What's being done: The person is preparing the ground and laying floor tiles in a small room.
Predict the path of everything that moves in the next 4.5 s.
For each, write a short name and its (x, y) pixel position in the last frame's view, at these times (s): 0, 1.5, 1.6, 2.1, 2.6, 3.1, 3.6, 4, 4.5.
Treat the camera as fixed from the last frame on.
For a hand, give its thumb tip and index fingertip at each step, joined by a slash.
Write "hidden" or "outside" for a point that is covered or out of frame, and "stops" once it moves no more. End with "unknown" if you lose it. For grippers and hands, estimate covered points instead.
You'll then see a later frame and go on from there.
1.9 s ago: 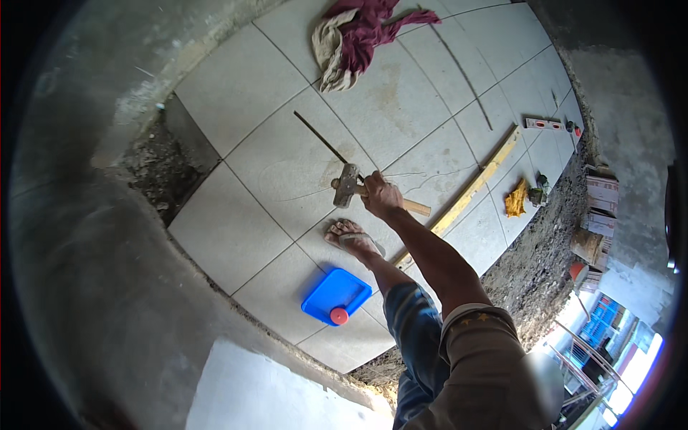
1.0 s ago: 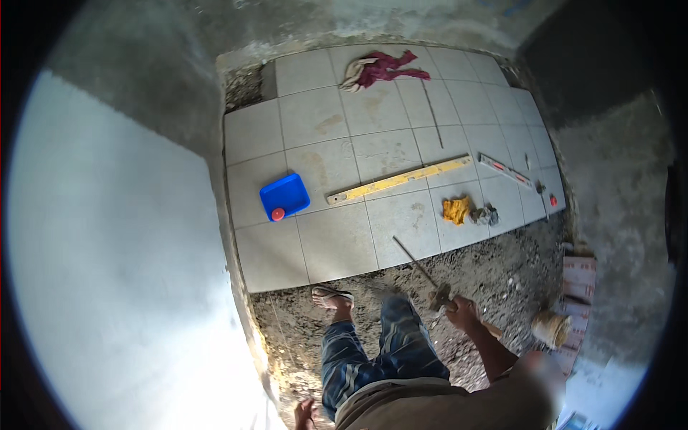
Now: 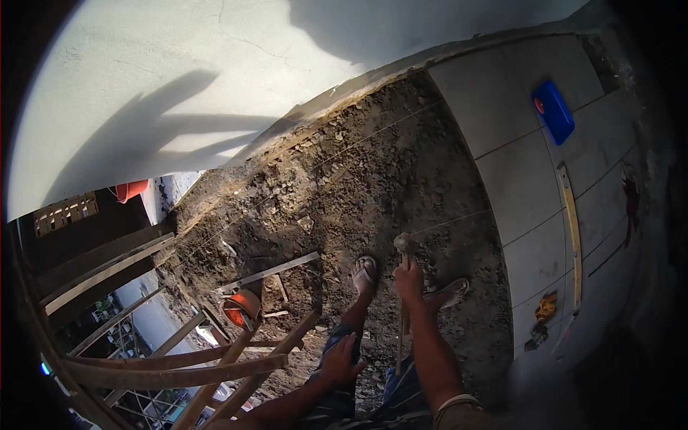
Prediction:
small sledgehammer with wooden handle: (404, 255) (411, 202) (387, 184) (256, 132) (231, 124) (290, 149) (342, 225) (312, 219) (315, 222)
metal rod stake: (401, 339) (307, 148) (319, 144) (316, 131) (312, 119) (309, 107) (282, 121) stops
thin white string: (451, 220) (397, 143) (404, 143) hidden hidden hidden (427, 154) stops
left hand: (368, 364)/(355, 335) (302, 142)/(303, 136) (311, 141)/(311, 135) (315, 138)/(315, 128) (305, 130)/(306, 121) (297, 117)/(298, 118) (309, 253)/(301, 242) (344, 341)/(335, 335) (320, 340)/(315, 326)
right hand: (398, 269)/(403, 266) (412, 229)/(424, 220) (390, 216)/(404, 198) (287, 164)/(291, 125) (269, 149)/(267, 112) (305, 184)/(322, 152) (349, 240)/(352, 227) (338, 220)/(342, 217) (415, 311)/(417, 315)

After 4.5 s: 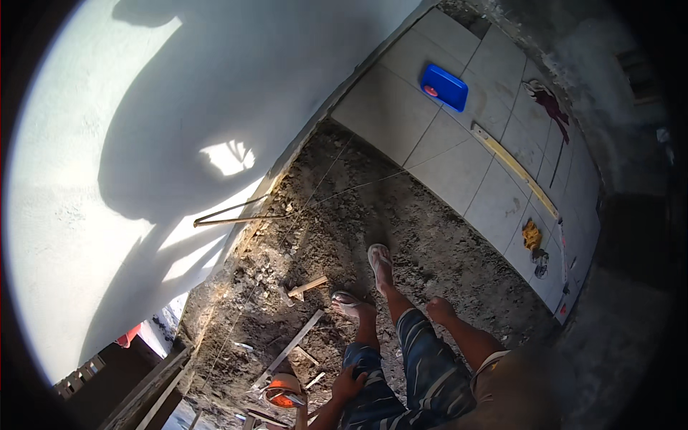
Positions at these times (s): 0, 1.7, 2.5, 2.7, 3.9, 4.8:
thin white string: (365, 184) (398, 245) (366, 358) (383, 313) (298, 362) hidden
left hand: (367, 373)/(356, 366) (371, 328)/(375, 319) (361, 395)/(361, 393) (310, 406)/(312, 402) (270, 348)/(276, 354) (344, 355)/(337, 348)
right hand: (425, 308)/(429, 310) (431, 243)/(406, 247) (414, 354)/(387, 337) (412, 306)/(399, 306) (336, 375)/(337, 373) (444, 370)/(444, 372)

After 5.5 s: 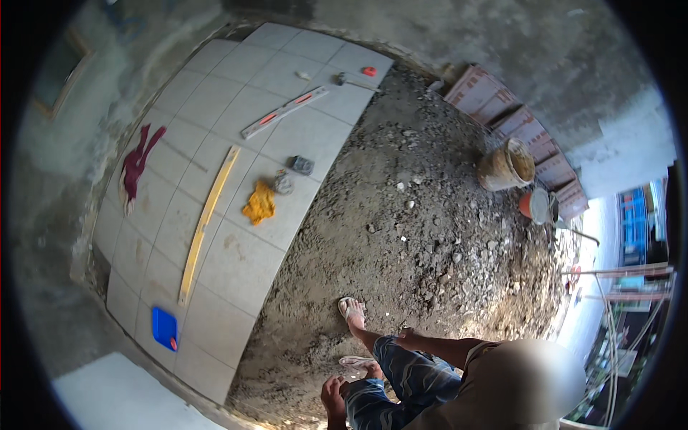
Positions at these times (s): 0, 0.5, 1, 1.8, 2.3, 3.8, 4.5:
left hand: (337, 382)/(335, 377) (310, 372)/(310, 368) (335, 237)/(330, 240) (442, 193)/(442, 197) (471, 148)/(471, 156) (415, 85)/(408, 85) (413, 80)/(411, 81)
right hand: (391, 340)/(398, 343) (411, 331)/(418, 337) (437, 182)/(438, 187) (447, 87)/(448, 87) (455, 90)/(460, 94) (448, 97)/(449, 101) (436, 88)/(434, 92)

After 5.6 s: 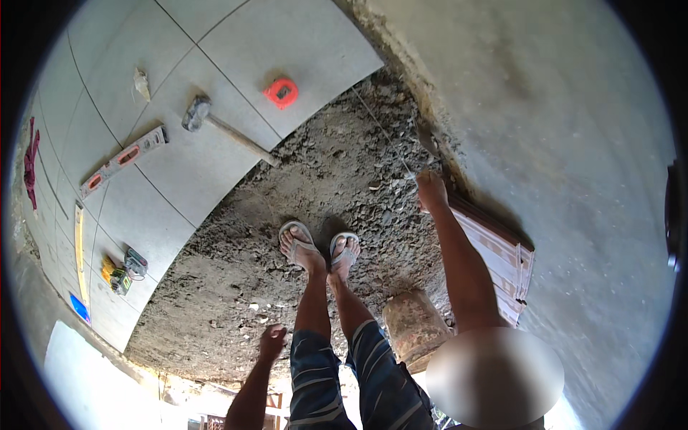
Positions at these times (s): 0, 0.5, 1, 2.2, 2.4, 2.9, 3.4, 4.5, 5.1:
masonry trowel: (428, 150) (436, 158) (453, 175) (411, 223) (384, 150) (414, 199) (436, 232) (339, 275) (311, 274)
left hand: (284, 329)/(282, 326) (285, 316)/(285, 311) (324, 337)/(320, 325) (336, 357)/(327, 344) (330, 359)/(320, 346) (370, 358)/(360, 348) (394, 374)/(385, 368) (347, 390)/(340, 385) (346, 391)/(341, 385)
right hand: (419, 175)/(418, 180) (423, 183)/(425, 192) (442, 198)/(443, 205) (409, 257)/(417, 248) (386, 204)/(392, 193) (425, 247)/(431, 233) (439, 261)/(444, 246) (353, 299)/(360, 283) (322, 299)/(333, 288)

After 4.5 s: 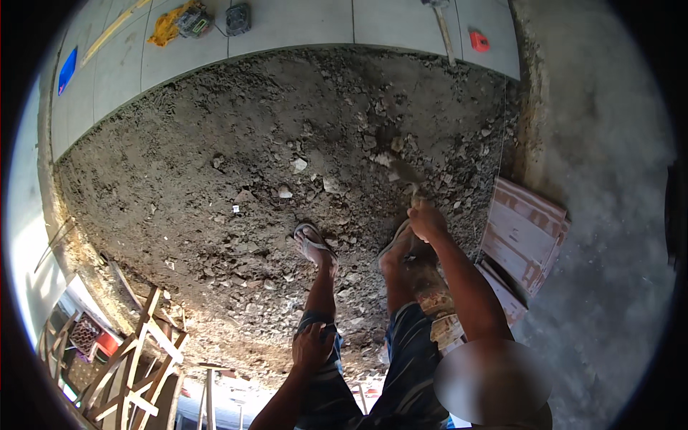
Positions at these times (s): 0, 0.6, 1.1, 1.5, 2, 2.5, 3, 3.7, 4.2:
masonry trowel: (409, 177) (394, 154) (396, 179) (387, 161) (398, 196) (373, 187) (383, 208) (456, 224) (360, 227)
left hand: (334, 334)/(324, 324) (329, 336)/(320, 328) (334, 336)/(325, 329) (332, 334)/(322, 327) (349, 331)/(339, 323) (370, 332)/(358, 331) (370, 332)/(359, 322) (320, 336)/(320, 328) (286, 343)/(294, 340)
right hand: (409, 208)/(420, 198) (385, 186)/(396, 185) (392, 203)/(402, 197) (397, 182)/(404, 190) (390, 213)/(398, 212) (363, 211)/(370, 214) (386, 233)/(393, 237) (450, 238)/(461, 234) (354, 235)/(364, 225)

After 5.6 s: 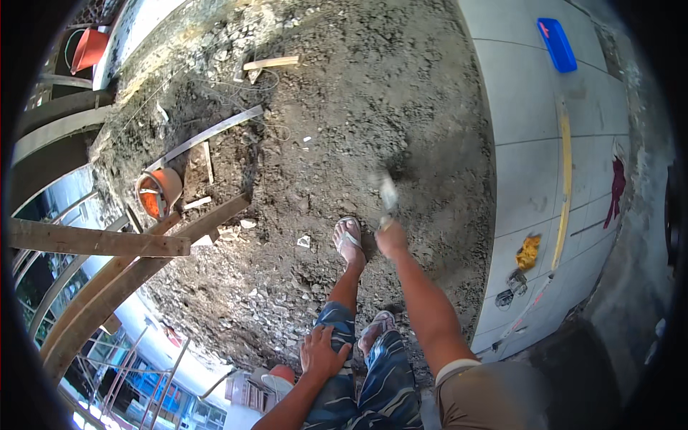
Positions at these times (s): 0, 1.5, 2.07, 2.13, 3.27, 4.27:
masonry trowel: (388, 200) (457, 223) (513, 197) (511, 207) (597, 143) (589, 56)
left hand: (342, 348)/(322, 328) (298, 164)/(289, 163) (352, 10)/(346, 23) (359, 7)/(350, 20) (565, 53)/(558, 49) (574, 40)/(568, 24)
right hand: (368, 231)/(377, 229) (457, 269)/(461, 262) (491, 213)/(497, 209) (492, 225)/(498, 223) (601, 147)/(595, 154) (594, 65)/(591, 61)

